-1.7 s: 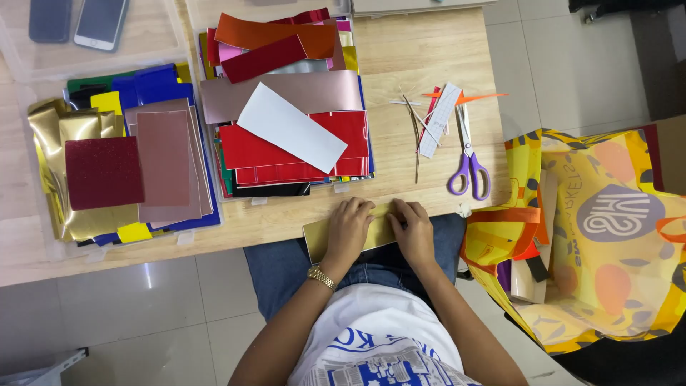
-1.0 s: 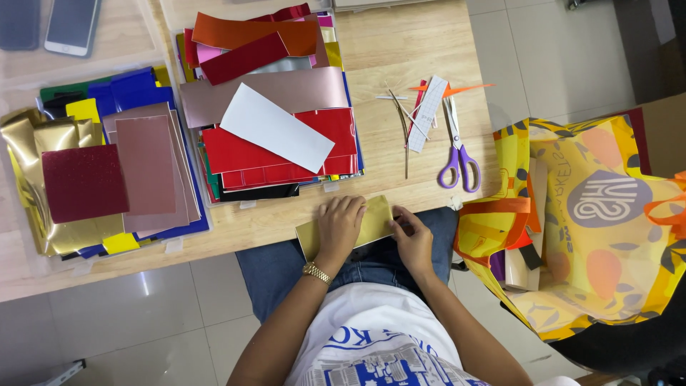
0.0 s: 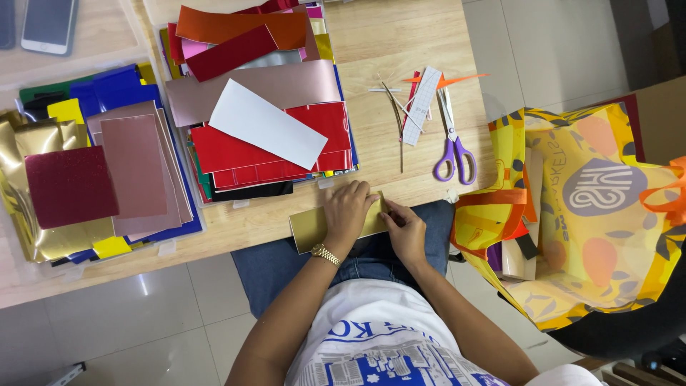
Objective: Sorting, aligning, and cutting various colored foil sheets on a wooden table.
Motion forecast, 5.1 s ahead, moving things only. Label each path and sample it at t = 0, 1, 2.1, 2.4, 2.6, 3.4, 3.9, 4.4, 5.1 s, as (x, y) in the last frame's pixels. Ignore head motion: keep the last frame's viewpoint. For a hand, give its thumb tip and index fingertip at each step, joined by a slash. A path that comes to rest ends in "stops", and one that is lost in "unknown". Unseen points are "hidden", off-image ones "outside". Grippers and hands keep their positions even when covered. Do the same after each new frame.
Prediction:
gold foil sheet: (339, 222) (410, 262) (413, 240) (418, 245) (418, 251) (345, 220) (347, 206) (336, 207) (332, 208)
left hand: (379, 199)/(366, 197) (391, 249)/(392, 229) (420, 271)/(424, 262) (428, 278)/(425, 266) (426, 283)/(421, 271) (330, 231)/(338, 229) (287, 216)/(294, 214) (327, 215)/(333, 214) (347, 219)/(350, 216)
right hand: (381, 215)/(386, 200) (430, 245)/(442, 222) (446, 265)/(434, 265) (443, 274)/(435, 275) (435, 279)/(429, 280) (411, 230)/(408, 235) (408, 218)/(401, 220) (391, 214)/(392, 222) (365, 204)/(368, 205)

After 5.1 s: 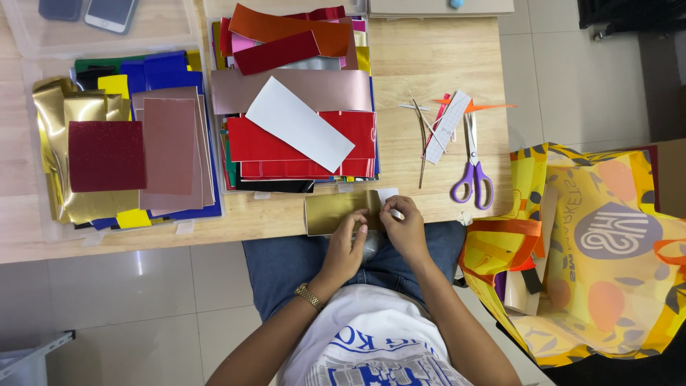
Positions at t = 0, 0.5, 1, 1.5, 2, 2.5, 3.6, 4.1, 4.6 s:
left hand: (364, 224)/(367, 221) (343, 217)/(337, 198) (347, 219)/(342, 199) (338, 216)/(334, 203) (333, 221)/(339, 210) (339, 220)/(341, 206) (346, 232)/(330, 190) (359, 241)/(325, 195) (362, 240)/(332, 197)
right hand: (382, 213)/(385, 214) (383, 202)/(384, 204) (371, 203)/(375, 206) (386, 209)/(384, 209) (375, 205)/(378, 207) (392, 205)/(393, 203) (384, 211)/(386, 219) (393, 198)/(398, 204) (392, 201)/(399, 209)

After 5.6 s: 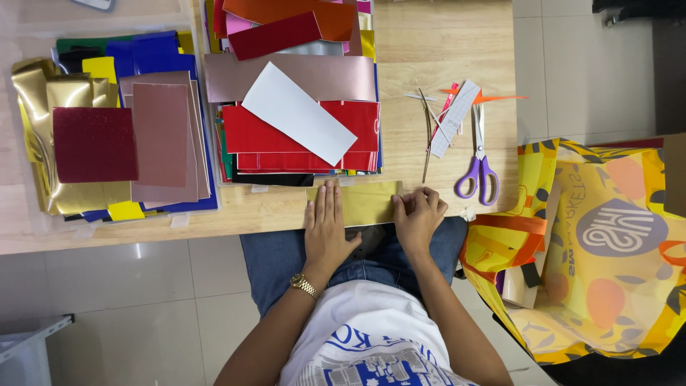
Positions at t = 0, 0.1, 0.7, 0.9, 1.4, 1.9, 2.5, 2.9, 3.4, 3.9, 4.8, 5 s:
gold foil sheet: (356, 205) (356, 205) (355, 208) (353, 207) (352, 209) (360, 210) (384, 196) (386, 197) (374, 213) (356, 193) outside (289, 22)
left hand: (356, 235)/(338, 188) (355, 235)/(338, 187) (345, 234)/(336, 199) (342, 229)/(332, 196) (344, 243)/(328, 193) (338, 250)/(333, 210) (351, 234)/(356, 199) (347, 241)/(356, 198) (340, 232)/(350, 215) (304, 170)/(315, 160) (215, 9)/outside (253, 56)/(263, 51)
right hand: (397, 196)/(408, 203) (398, 197)/(416, 203) (316, 249)/(318, 204) (315, 242)/(324, 198) (355, 229)/(366, 193) (377, 218)/(397, 184) (345, 240)/(359, 201) (394, 217)/(408, 186) (402, 217)/(422, 187) (401, 203)/(389, 192) (354, 79)/(361, 70) (348, 80)/(355, 67)

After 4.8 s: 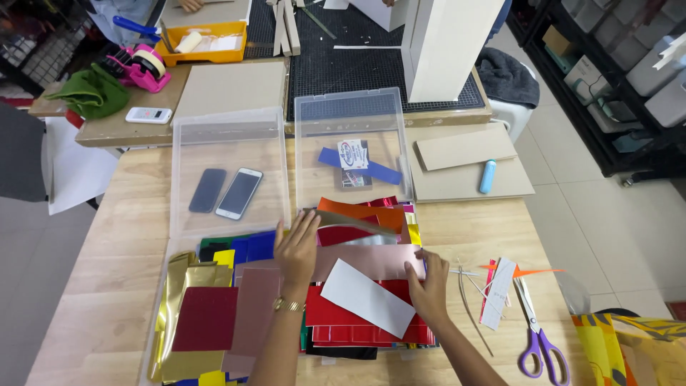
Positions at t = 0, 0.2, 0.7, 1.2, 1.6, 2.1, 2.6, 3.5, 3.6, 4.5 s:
gold foil sheet: (354, 223) (361, 229) (355, 224) (359, 221) (354, 219) (355, 217) (353, 221) (364, 276) stops
white-backed gold foil sheet: (367, 298) (367, 298) (367, 298) (367, 298) (367, 298) (367, 298) (369, 288) (450, 350) (453, 344) (405, 339)
left hand: (315, 226)/(318, 219) (333, 248)/(340, 244) (362, 252)/(354, 202) (354, 230)/(352, 212) (352, 242)/(351, 212) (351, 238)/(352, 209) (326, 218)/(326, 202) (435, 363)/(429, 332) (435, 361)/(429, 338) (417, 348)/(410, 327)
right hand: (409, 265)/(413, 257) (403, 263)/(407, 254) (362, 248)/(366, 197) (373, 235)/(373, 205) (370, 229)/(371, 209) (373, 245)/(377, 220) (383, 284)/(379, 280) (455, 381)/(464, 328) (457, 378)/(454, 360) (490, 385)/(502, 371)

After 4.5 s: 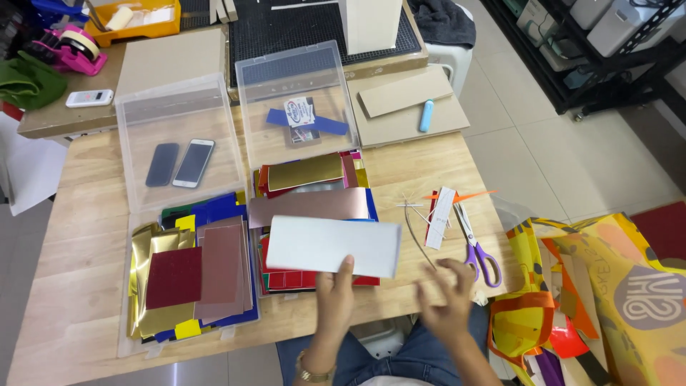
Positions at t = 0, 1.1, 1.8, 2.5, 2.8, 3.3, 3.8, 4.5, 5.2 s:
white-backed gold foil sheet: (333, 247) (340, 216) (315, 215) (330, 211) (330, 213) (326, 212) (327, 212) (349, 229) (372, 244)
purple-handled scissors: (473, 243) (473, 263) (397, 314) (399, 319) (400, 320) (401, 320) (403, 320) (406, 312) (416, 303)
left hand: (350, 257)/(348, 244) (370, 267)/(339, 229) (364, 287)/(316, 225) (374, 289)/(328, 222) (372, 290)/(327, 222) (372, 290)/(323, 222) (372, 290)/(322, 223) (389, 306)/(347, 234) (404, 321)/(368, 247)
right hand: (419, 281)/(425, 265) (476, 284)/(472, 287) (406, 367)/(403, 361) (409, 373)/(401, 363) (409, 375)/(398, 361) (409, 372)/(406, 365) (407, 370)/(415, 370) (410, 360)/(412, 358) (409, 342)/(402, 339)

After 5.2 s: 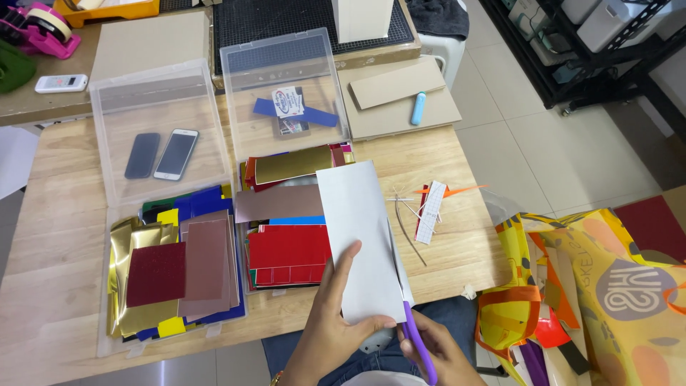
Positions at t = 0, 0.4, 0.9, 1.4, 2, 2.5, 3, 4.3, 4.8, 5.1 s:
white-backed gold foil sheet: (362, 242) (371, 244) (386, 248) (395, 248) (409, 251) (399, 240) (323, 227) (340, 300) (336, 272) (328, 280)
purple-handled scissors: (405, 300) (407, 292) (411, 277) (415, 256) (426, 239) (422, 230) (431, 195) (426, 217) stops
left hand: (394, 321)/(357, 245) (400, 320)/(367, 244) (414, 319)/(382, 247) (422, 316)/(390, 244) (431, 319)/(406, 247) (421, 301)/(395, 236) (329, 253)/(303, 225) (317, 272)/(337, 242) (366, 277)/(358, 253) (364, 282)/(345, 249)
right hand: (398, 340)/(391, 336) (399, 332)/(390, 327) (403, 320)/(397, 294) (409, 292)/(397, 273) (422, 272)/(411, 250) (416, 250)/(404, 256) (413, 220)/(421, 222) (409, 278)/(410, 268) (430, 248)/(432, 230) (446, 237)/(451, 232)

